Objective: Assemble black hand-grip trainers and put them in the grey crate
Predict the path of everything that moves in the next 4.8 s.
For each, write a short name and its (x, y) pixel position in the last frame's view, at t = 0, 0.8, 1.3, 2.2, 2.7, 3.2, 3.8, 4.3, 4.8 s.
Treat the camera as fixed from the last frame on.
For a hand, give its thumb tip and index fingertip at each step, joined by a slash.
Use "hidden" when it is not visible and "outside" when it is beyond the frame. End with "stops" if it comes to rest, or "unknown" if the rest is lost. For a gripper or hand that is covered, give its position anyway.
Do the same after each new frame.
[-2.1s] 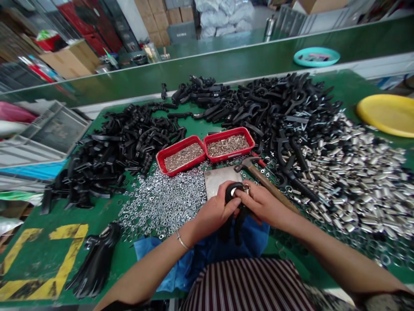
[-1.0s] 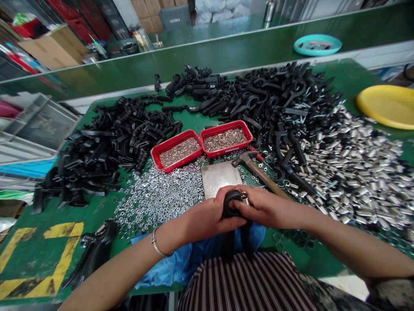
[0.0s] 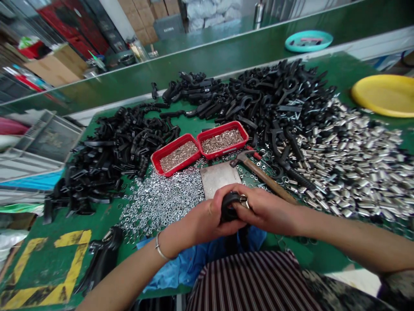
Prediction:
black hand-grip trainer: (233, 214) (230, 219) (235, 236) (225, 220) (229, 234) (241, 267) (236, 210) (221, 186) (220, 185)
left hand: (241, 224)/(237, 186) (244, 234)/(237, 192) (248, 253)/(242, 210) (238, 231)/(233, 201) (245, 252)/(234, 232) (252, 293)/(238, 264) (233, 201)/(236, 202) (219, 167)/(214, 172) unknown
right hand: (236, 209)/(222, 199) (239, 217)/(227, 207) unknown

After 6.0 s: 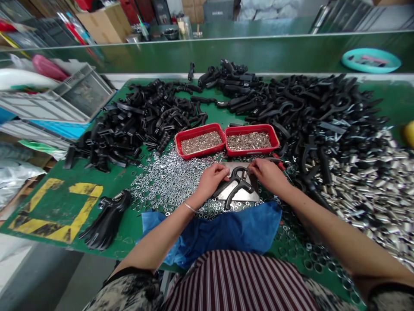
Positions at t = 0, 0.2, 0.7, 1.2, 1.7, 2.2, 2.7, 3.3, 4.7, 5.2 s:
wooden-handled hammer: (294, 210) (294, 210) (289, 195) (292, 183) (346, 178) (331, 178) stops
red-handled screwdriver: (281, 165) (281, 165) (281, 165) (281, 165) (281, 165) (278, 160) (296, 155) (259, 165) (257, 162) (245, 155)
left hand: (230, 169)/(229, 172) (231, 170)/(229, 172) (239, 174)/(237, 177) (246, 189)/(242, 181) (237, 181)/(236, 158) (240, 189)/(235, 173) stops
right hand: (251, 167)/(251, 170) (251, 167)/(251, 169) (269, 177)/(277, 173) (276, 180)/(274, 175) (324, 159)/(321, 161) (274, 166)/(282, 160) (277, 159)/(279, 157) (251, 161)/(249, 162) (247, 163)/(249, 165) (240, 155)/(243, 163)

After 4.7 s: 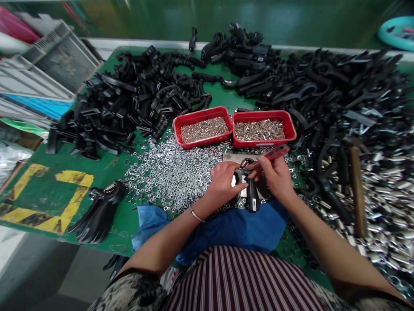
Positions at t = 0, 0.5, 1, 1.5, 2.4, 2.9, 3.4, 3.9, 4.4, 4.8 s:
red-handled screwdriver: (272, 156) (259, 148) (283, 165) stops
left hand: (246, 184)/(241, 167) (247, 183)/(242, 167) (245, 179)/(243, 163) (192, 130)/(193, 129) (190, 149)/(187, 145) (216, 169)/(213, 166) (234, 165)/(235, 165) (245, 172)/(241, 171) (245, 174)/(243, 172) (243, 171)/(241, 172)
right hand: (260, 158)/(261, 159) (254, 148)/(255, 157) (278, 159)/(286, 166) (216, 128)/(218, 132) (254, 168)/(257, 169) (275, 163)/(272, 162) (277, 155)/(276, 156) (275, 153)/(275, 154) (271, 169)/(270, 171) (248, 174)/(249, 175)

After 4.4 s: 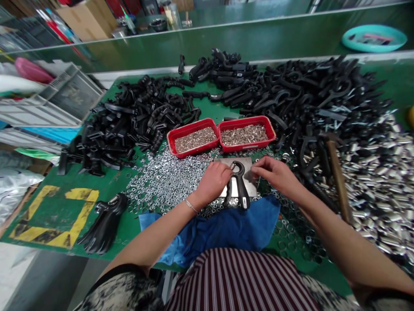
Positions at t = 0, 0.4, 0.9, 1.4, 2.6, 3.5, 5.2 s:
black hand-grip trainer: (237, 182) (236, 184) (235, 185) (236, 183) (235, 182) (236, 182) (222, 177)
wooden-handled hammer: (338, 177) (338, 177) (338, 177) (338, 177) (356, 169) (272, 184) hidden
left hand: (232, 175)/(232, 174) (230, 172)/(229, 173) (233, 173)/(231, 174) (232, 174)/(231, 173) (185, 141)/(185, 142) (230, 162)/(232, 164) (212, 181)/(215, 173)
right hand: (252, 168)/(253, 169) (235, 175)/(236, 176) (233, 177)/(234, 177) (234, 176)/(234, 177) (336, 166)/(327, 161) (264, 179)/(265, 185) unknown

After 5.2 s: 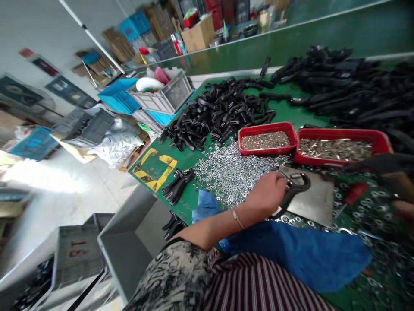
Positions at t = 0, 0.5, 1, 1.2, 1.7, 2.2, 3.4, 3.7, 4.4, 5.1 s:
black hand-grip trainer: (291, 188) (175, 183) (181, 182) stops
black plastic grip handle: hidden hidden (214, 137) (233, 151) (256, 174) (253, 176) (257, 175) (275, 180) (296, 193) (301, 192)
silver metal spring: hidden hidden hidden hidden hidden hidden (326, 206) (317, 207) (322, 207) (337, 203)
left hand: (281, 188)/(285, 181) (179, 168)/(182, 166) (217, 140)/(214, 140) (229, 158)/(224, 153) (249, 176)/(253, 172) (248, 175)/(250, 175) (258, 177)/(256, 175) (286, 187)/(283, 181) (317, 205)/(310, 198) (318, 194)/(310, 186)

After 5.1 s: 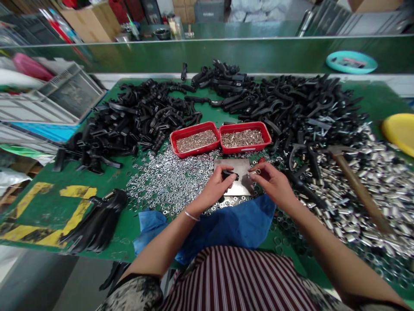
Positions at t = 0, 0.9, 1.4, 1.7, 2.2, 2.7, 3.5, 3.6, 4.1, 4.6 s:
black plastic grip handle: (226, 177) (224, 173) (222, 171) (232, 171) (225, 165) (236, 168) (232, 172) (230, 172) (233, 176) (229, 167)
silver metal spring: (248, 177) (247, 177) (212, 149) (227, 149) (227, 155) (237, 160) (228, 154) (223, 152) (227, 154) (230, 154)
adjusting screw with black knob: hidden hidden hidden hidden hidden hidden hidden hidden (251, 167) (240, 167)
right hand: (251, 175)/(252, 171) (244, 176)/(245, 176) (262, 158)/(263, 161) (258, 155)/(259, 154) (248, 160)/(245, 159) (242, 173)/(246, 172) (281, 148)/(279, 150) (284, 148)/(282, 150) (256, 172)/(255, 164) (244, 168)/(243, 170)

